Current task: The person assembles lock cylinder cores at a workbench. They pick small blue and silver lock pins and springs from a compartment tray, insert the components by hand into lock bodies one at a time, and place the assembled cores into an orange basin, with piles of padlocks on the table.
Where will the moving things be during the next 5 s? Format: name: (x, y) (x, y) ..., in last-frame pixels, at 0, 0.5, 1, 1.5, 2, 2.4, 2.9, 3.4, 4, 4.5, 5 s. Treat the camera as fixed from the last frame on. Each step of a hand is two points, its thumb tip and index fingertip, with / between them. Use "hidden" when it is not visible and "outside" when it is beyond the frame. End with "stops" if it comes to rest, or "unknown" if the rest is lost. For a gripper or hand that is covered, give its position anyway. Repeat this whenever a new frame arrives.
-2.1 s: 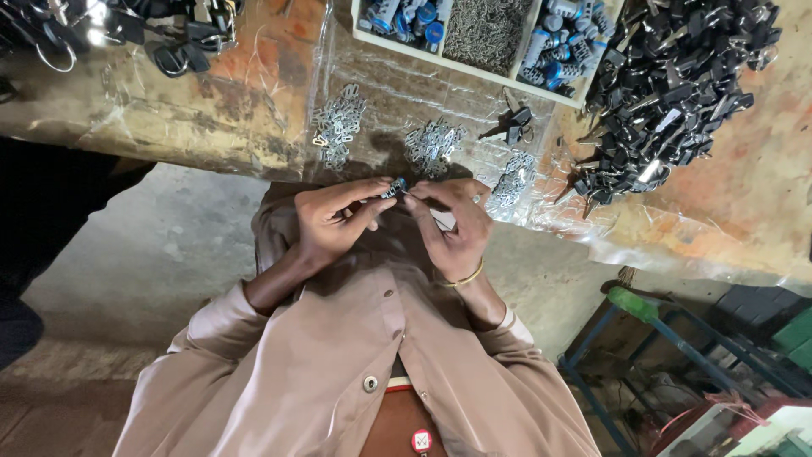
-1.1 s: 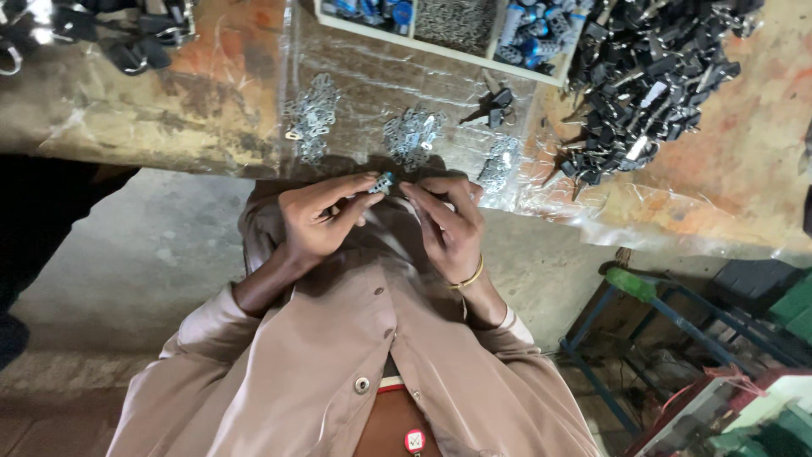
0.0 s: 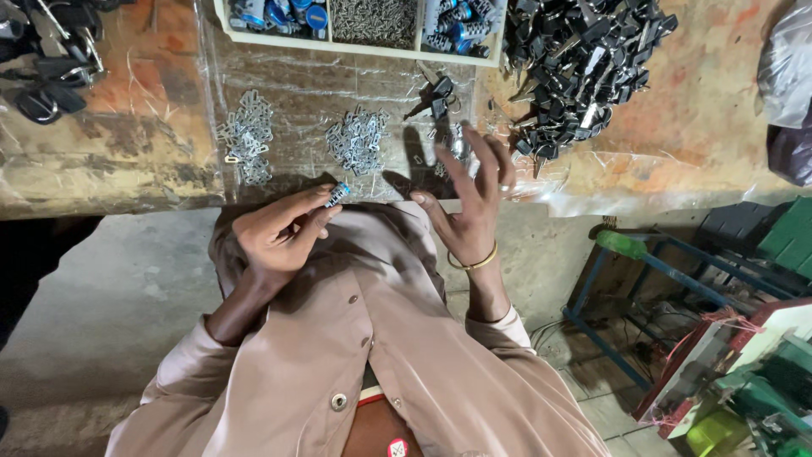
left hand: (327, 209)/(323, 193) (331, 207)/(326, 189) (340, 206)/(335, 187) (336, 209)/(332, 193) (338, 206)/(332, 189) (338, 207)/(336, 192) (333, 206)/(327, 190) (331, 206)/(323, 188) (340, 203)/(335, 183) (338, 204)/(337, 190) (344, 208)/(335, 185)
right hand: (408, 195)/(434, 152) (396, 224)/(399, 215) (357, 205)/(365, 197) (407, 203)/(418, 171) (371, 207)/(369, 198) (356, 210)/(363, 193) (411, 186)/(432, 157) (418, 210)/(407, 196) (364, 202)/(360, 191) (355, 208)/(363, 191) (357, 216)/(353, 199)

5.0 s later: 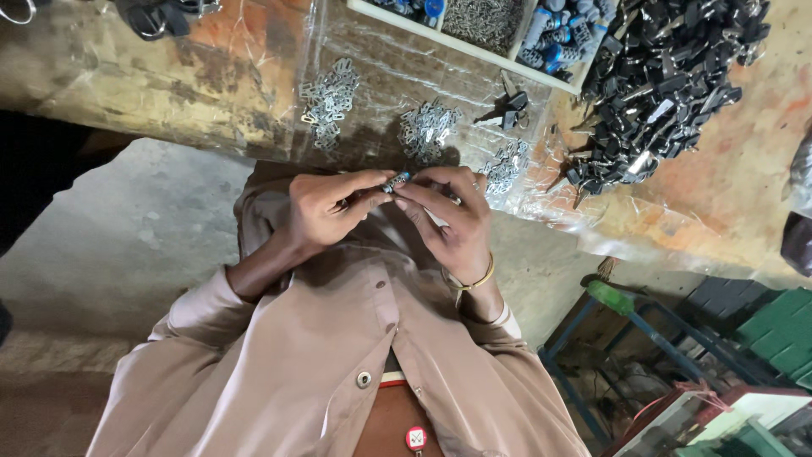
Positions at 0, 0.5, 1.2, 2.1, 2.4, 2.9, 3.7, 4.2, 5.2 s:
blue and silver lock core: (396, 182) (397, 180) (388, 176) (327, 172) (331, 171) (371, 172) (392, 177) (420, 197) (391, 180)
pair of black-headed keys: (509, 108) (509, 108) (509, 108) (509, 108) (509, 108) (509, 108) (509, 108) (509, 108) (449, 182)
left hand: (384, 193)/(383, 168) (385, 194)/(383, 157) (374, 189)/(373, 171) (324, 187)/(311, 170) (327, 185)/(316, 167) (364, 186)/(355, 166) (376, 193)/(379, 184) (407, 210)/(409, 191) (374, 176)/(386, 169)
right hand: (399, 203)/(402, 185) (402, 198)/(400, 184) (458, 181)/(464, 167) (350, 178)/(360, 125) (350, 178)/(361, 121) (398, 201)/(399, 192) (392, 198)/(403, 172) (412, 208)/(427, 191) (437, 190)/(443, 172)

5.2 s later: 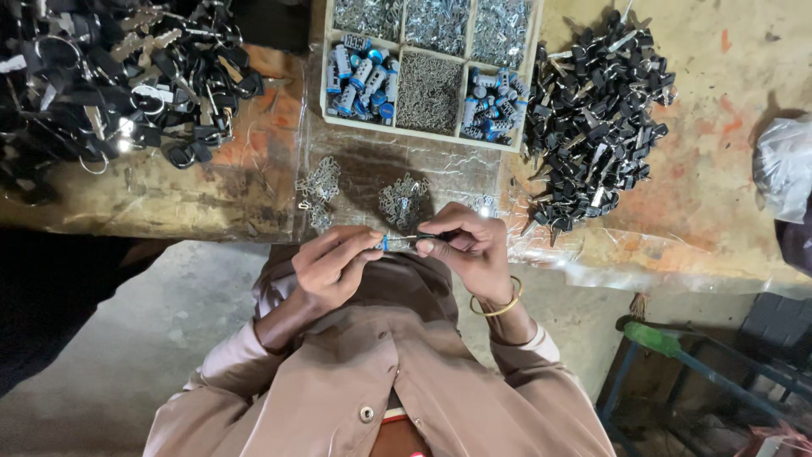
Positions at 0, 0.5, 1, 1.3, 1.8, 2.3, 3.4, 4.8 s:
blue and silver lock core: hidden hidden hidden hidden hidden (468, 110) (411, 86) (415, 96)
pair of black-headed keys: hidden hidden hidden hidden (565, 134) (564, 168) hidden hidden
left hand: (368, 242)/(375, 234) (383, 255)/(372, 241) (367, 247)/(355, 233) (353, 213)/(349, 197) (457, 135)/(444, 108) (459, 118)/(450, 104) (412, 101)/(415, 75) (411, 108)/(411, 86)
right hand: (424, 246)/(425, 229) (421, 253)/(407, 242) outside (540, 103)/(547, 77) (563, 134)/(567, 124) (556, 160)/(561, 166) (443, 114)/(450, 104) (434, 99)/(437, 84)

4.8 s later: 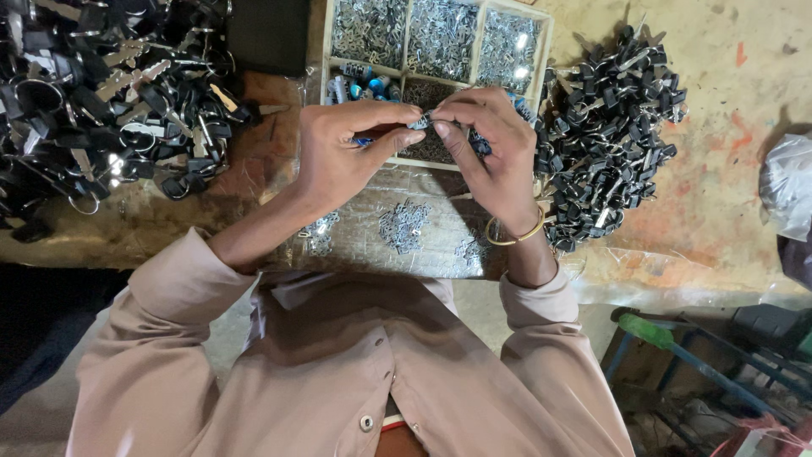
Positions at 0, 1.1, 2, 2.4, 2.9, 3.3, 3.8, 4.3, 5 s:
right hand: (438, 126)/(442, 112) (430, 129)/(435, 115) (449, 124)/(449, 113) (451, 119)/(463, 110) (429, 133)/(425, 119) (426, 134)/(425, 116) (430, 137)/(430, 122) (435, 133)/(435, 119) (448, 124)/(455, 118)

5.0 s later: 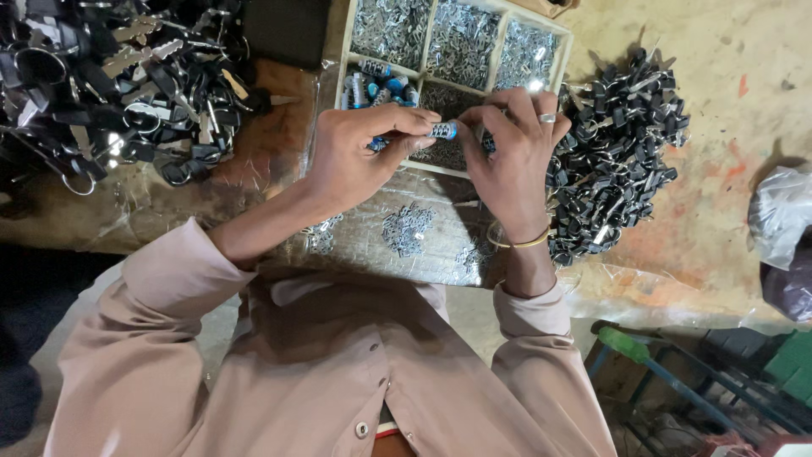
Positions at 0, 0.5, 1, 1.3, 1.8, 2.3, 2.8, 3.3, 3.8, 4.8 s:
blue and silver lock core: (441, 131) (441, 131) (439, 131) (436, 132) (434, 134) (440, 133) (438, 127) (391, 194) (369, 270) (385, 262)
left hand: (423, 136)/(423, 126) (423, 139)/(425, 128) (422, 139)/(424, 125) (423, 139)/(422, 125) (420, 140)/(424, 128) (420, 141)/(424, 131) (423, 134)/(420, 121) (374, 198)/(366, 185) (361, 279)/(359, 264) (375, 271)/(372, 260)
right hand: (458, 129)/(466, 124) (466, 117)/(478, 111) (449, 132)/(450, 119) (446, 128)/(448, 116) (448, 140)/(451, 126) (456, 136)/(456, 124) (498, 194)/(505, 178) (420, 265)/(436, 252) (423, 287)/(425, 276) (395, 269)/(405, 262)

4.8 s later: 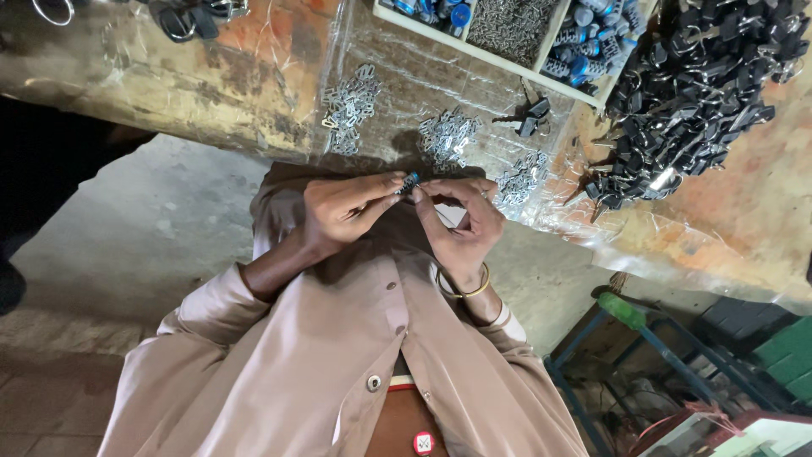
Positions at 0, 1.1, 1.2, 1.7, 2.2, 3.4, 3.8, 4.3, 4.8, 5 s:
blue and silver lock core: (409, 184) (354, 168) (353, 167) (413, 185) (413, 185) (406, 183) (412, 184) stops
left hand: (397, 193)/(395, 179) (343, 179)/(337, 162) (343, 178)/(337, 162) (399, 198)/(399, 179) (403, 197)/(401, 178) (395, 194)/(390, 177) (393, 193)/(398, 176) (400, 199)/(402, 186) (397, 197)/(400, 179) (401, 197)/(402, 178)
right hand: (420, 192)/(432, 185) (376, 166)/(382, 124) (380, 173)/(394, 143) (457, 189)/(466, 185) (427, 196)/(454, 183) (439, 226)/(446, 218) (421, 196)/(434, 184) (442, 202)/(447, 179) (431, 218)/(438, 212) (424, 202)/(428, 193)

